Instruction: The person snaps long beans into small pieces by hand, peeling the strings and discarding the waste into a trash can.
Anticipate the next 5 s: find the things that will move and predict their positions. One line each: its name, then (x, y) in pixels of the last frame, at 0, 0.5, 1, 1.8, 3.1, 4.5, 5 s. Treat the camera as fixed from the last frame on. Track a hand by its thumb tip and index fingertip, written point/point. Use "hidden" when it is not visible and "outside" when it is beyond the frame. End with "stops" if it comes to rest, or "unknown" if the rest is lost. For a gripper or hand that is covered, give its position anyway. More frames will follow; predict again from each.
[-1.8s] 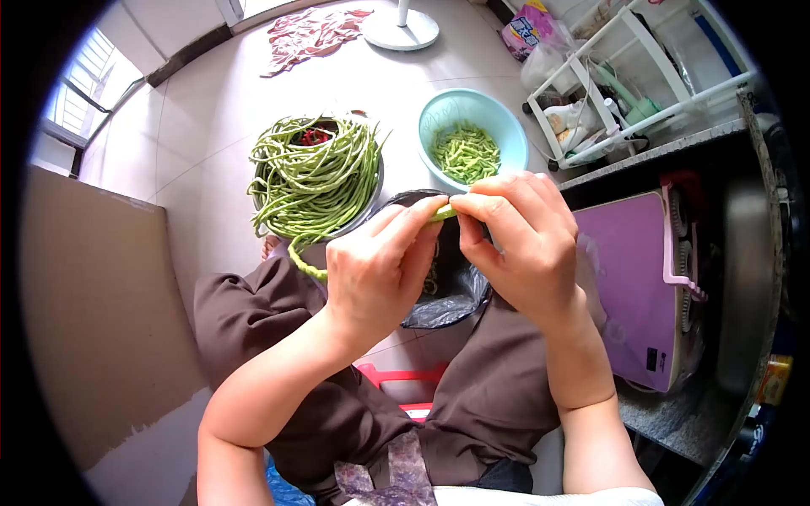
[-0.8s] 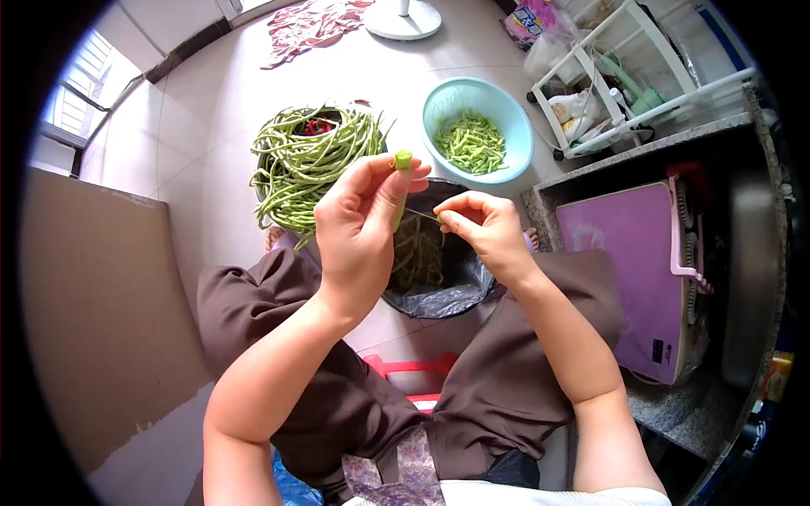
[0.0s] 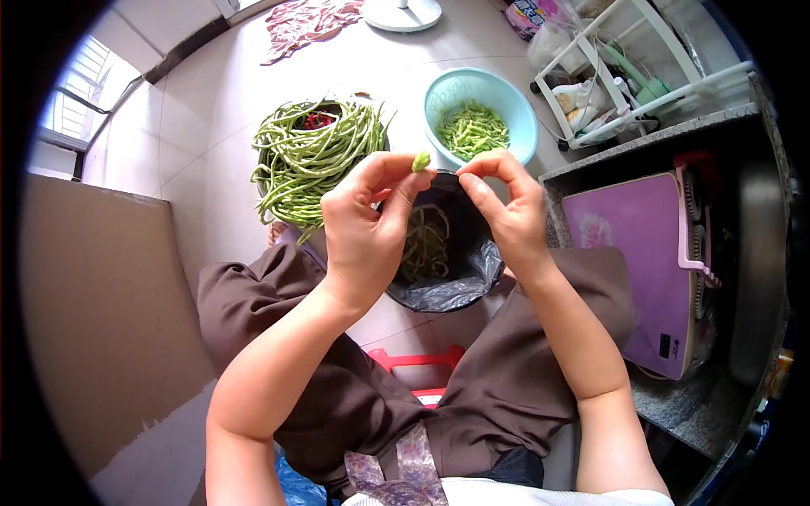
long green bean: (420, 162) (434, 170) (439, 182) (457, 182) (439, 170) (363, 222) (454, 190)
left hand: (423, 177)/(422, 164) (441, 185)/(424, 174) (441, 192)/(425, 183) (441, 196)/(441, 184) (438, 182)/(441, 167) (393, 138)/(401, 121) (458, 200)/(452, 171)
right hand: (464, 180)/(468, 177) (467, 196)/(473, 197) (455, 223)/(457, 217) (505, 177)/(503, 166) (460, 176)/(465, 167) (457, 219)/(451, 216) (471, 191)/(476, 180)

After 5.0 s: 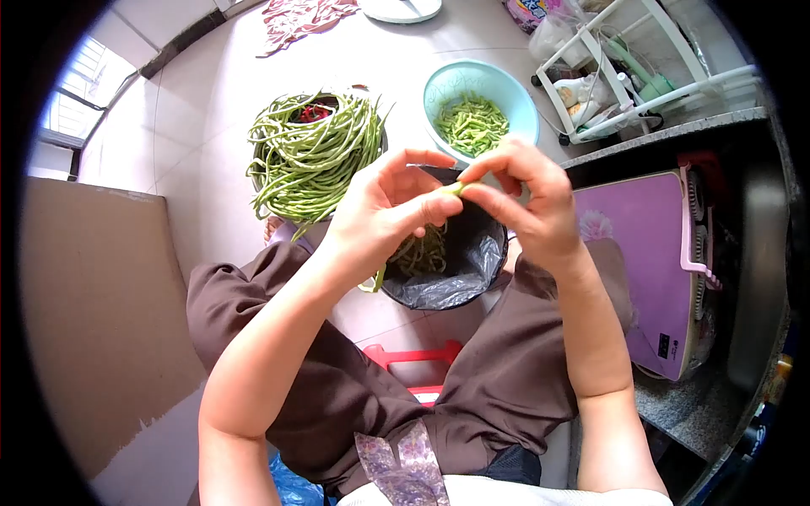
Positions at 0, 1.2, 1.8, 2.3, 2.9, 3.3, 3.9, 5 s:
long green bean: (453, 190) (435, 173) (450, 177) (359, 187) (315, 197) (446, 178) (454, 204) (409, 248)
handful of snapped bean pieces: hidden (511, 206) (501, 199) (499, 197) (498, 194) (497, 193) hidden (498, 201)
left hand: (457, 201)/(451, 168) (434, 181)/(441, 174) (439, 176)/(452, 174) (331, 100)/(364, 100) (282, 83)/(330, 65) (436, 158)/(443, 130) (448, 215)/(452, 195) (442, 190)/(456, 195)
right hand: (471, 191)/(477, 180) (489, 166)/(476, 153) (462, 193)/(471, 186) (425, 252)/(428, 251) (456, 218)/(458, 216) (450, 195)/(444, 163) (487, 204)/(491, 192) (457, 195)/(468, 185)

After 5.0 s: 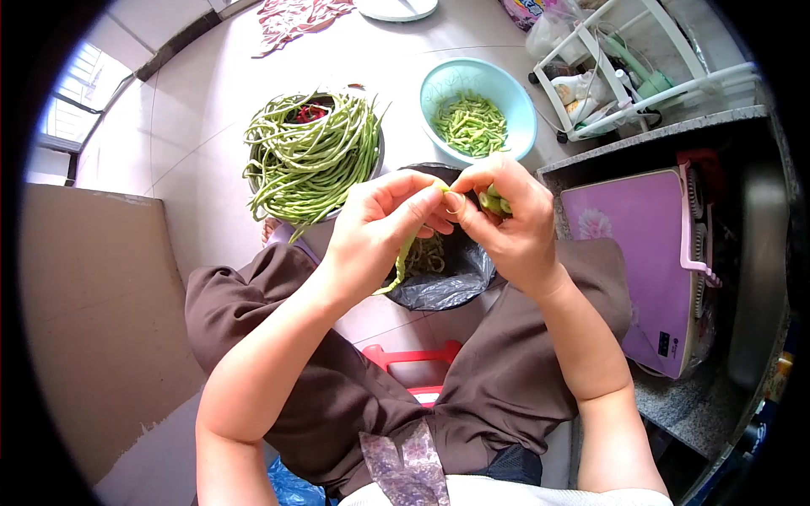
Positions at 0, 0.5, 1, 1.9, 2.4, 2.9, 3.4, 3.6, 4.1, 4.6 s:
long green bean: (405, 250) (384, 216) (365, 224) (450, 212) (456, 196) (411, 251) (390, 253) (383, 223) (355, 202) (303, 218)
handful of snapped bean pieces: (495, 202) (440, 269) (478, 230) (493, 220) (488, 216) (518, 182) (489, 236) (482, 243) (484, 245) (486, 225)
left hand: (438, 191)/(452, 196) (373, 135)/(399, 143) (373, 126)/(404, 123) (438, 222)/(435, 208) (441, 207)/(443, 190) (434, 179)/(452, 182) (389, 141)/(416, 149) (366, 125)/(393, 132) (300, 100)/(326, 95) (275, 92)/(306, 85)
right hand: (454, 196)/(465, 186) (422, 259)/(428, 252) (475, 230)/(464, 218) (476, 216)/(476, 203) (465, 199)/(475, 201) (474, 176)/(465, 160) (449, 229)/(453, 220) (444, 244)/(446, 234) (466, 264)/(466, 253) (475, 235)/(477, 227)

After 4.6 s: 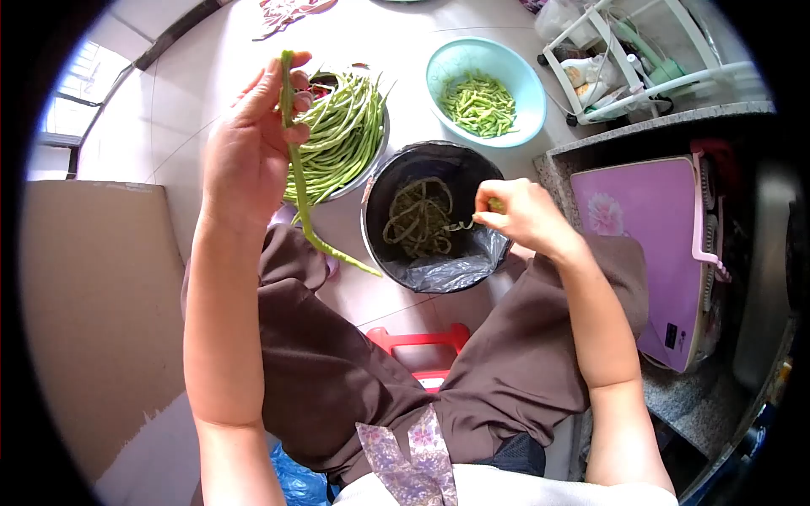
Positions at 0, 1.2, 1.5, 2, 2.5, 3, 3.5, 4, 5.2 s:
long green bean: (301, 196) (456, 190) (323, 200) (327, 200) (470, 180) (418, 241) (427, 237) (398, 219) (453, 209)
handful of snapped bean pieces: (496, 205) (519, 203) (503, 207) (498, 209) (554, 155) (534, 184) (514, 193) (465, 251) (502, 206)
left hand: (270, 64)/(304, 57) (452, 200)/(460, 180) (452, 201)/(457, 184) (461, 206)/(461, 192) (465, 184)/(473, 182) (453, 160)/(468, 167) (450, 161)/(464, 174) (366, 107)/(387, 110) (449, 214)/(451, 201)
right hand: (484, 216)/(486, 207) (495, 200)/(495, 183) (478, 201)/(487, 190) (476, 203)/(486, 195) (569, 116)/(547, 110) (522, 151)/(501, 143) (477, 189)/(483, 177) (448, 260)/(449, 248) (477, 216)/(478, 207)

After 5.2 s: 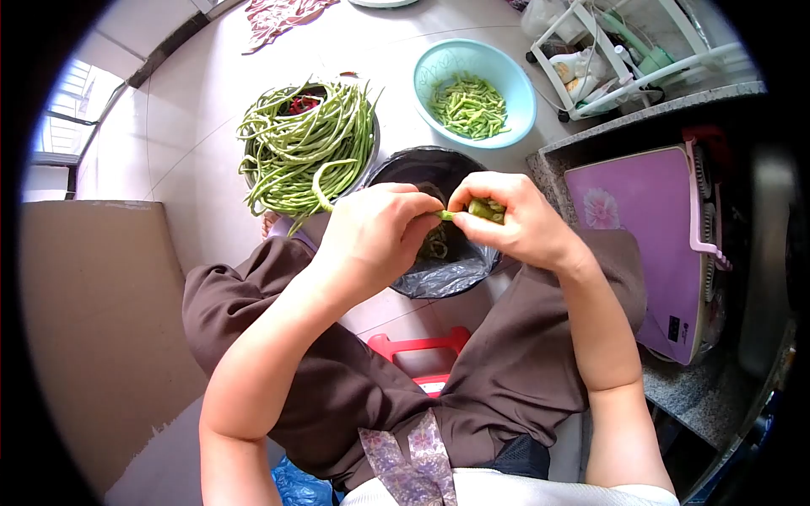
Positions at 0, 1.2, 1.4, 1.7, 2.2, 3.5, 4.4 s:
long green bean: (437, 215) (396, 239) (401, 240) (398, 246) (357, 212) (432, 166) (455, 169)
handful of snapped bean pieces: (486, 210) (490, 198) (496, 189) (465, 220) (453, 229) hidden hidden
left hand: (433, 221)/(434, 207) (425, 174)/(441, 178) (434, 180)/(449, 184) (407, 165)/(425, 174) (367, 133)/(382, 136) (431, 182)/(433, 162) (442, 178)/(448, 161)
right hand: (460, 222)/(462, 212) (487, 157)/(453, 158) (454, 187)/(454, 178) (439, 215)/(446, 206) (452, 236)/(447, 225) (470, 158)/(470, 149) (465, 167)/(476, 163)

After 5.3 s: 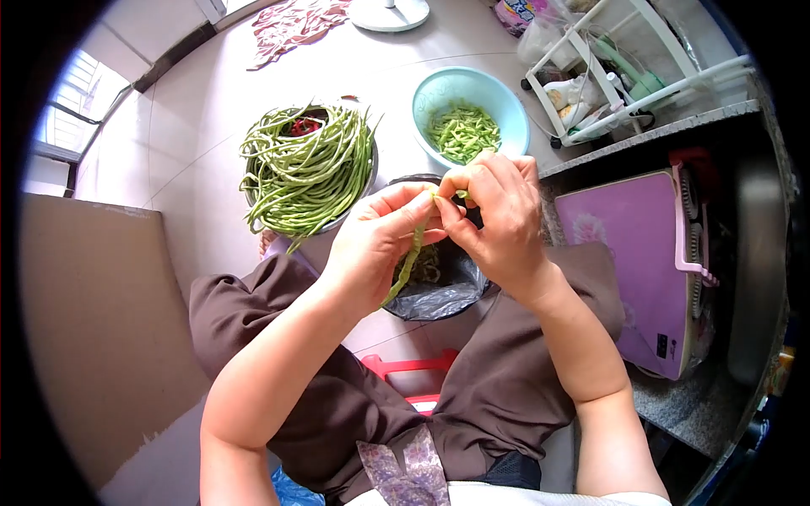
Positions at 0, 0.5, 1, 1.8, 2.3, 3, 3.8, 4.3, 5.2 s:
long green bean: (411, 257) (374, 204) (406, 252) (450, 213) (426, 241) (389, 214) (398, 245) (447, 219) (421, 257)
handful of snapped bean pieces: (466, 197) (425, 281) (452, 246) (498, 183) (480, 202) (452, 259) (472, 220) (485, 212) (504, 193)
left hand: (429, 193)/(444, 196) (349, 146)/(371, 142) (427, 203)/(436, 206) (448, 221)/(452, 206) (433, 205)/(444, 208) (370, 162)/(386, 162) (423, 197)/(430, 194) (433, 230)/(436, 214) (446, 221)/(453, 210)
right hand: (441, 199)/(453, 191) (424, 288)/(425, 285) (437, 244)/(437, 239) (512, 165)/(502, 165) (454, 200)/(455, 197) (439, 271)/(444, 265) (460, 229)/(457, 214) (470, 228)/(476, 214) (515, 165)/(500, 164)

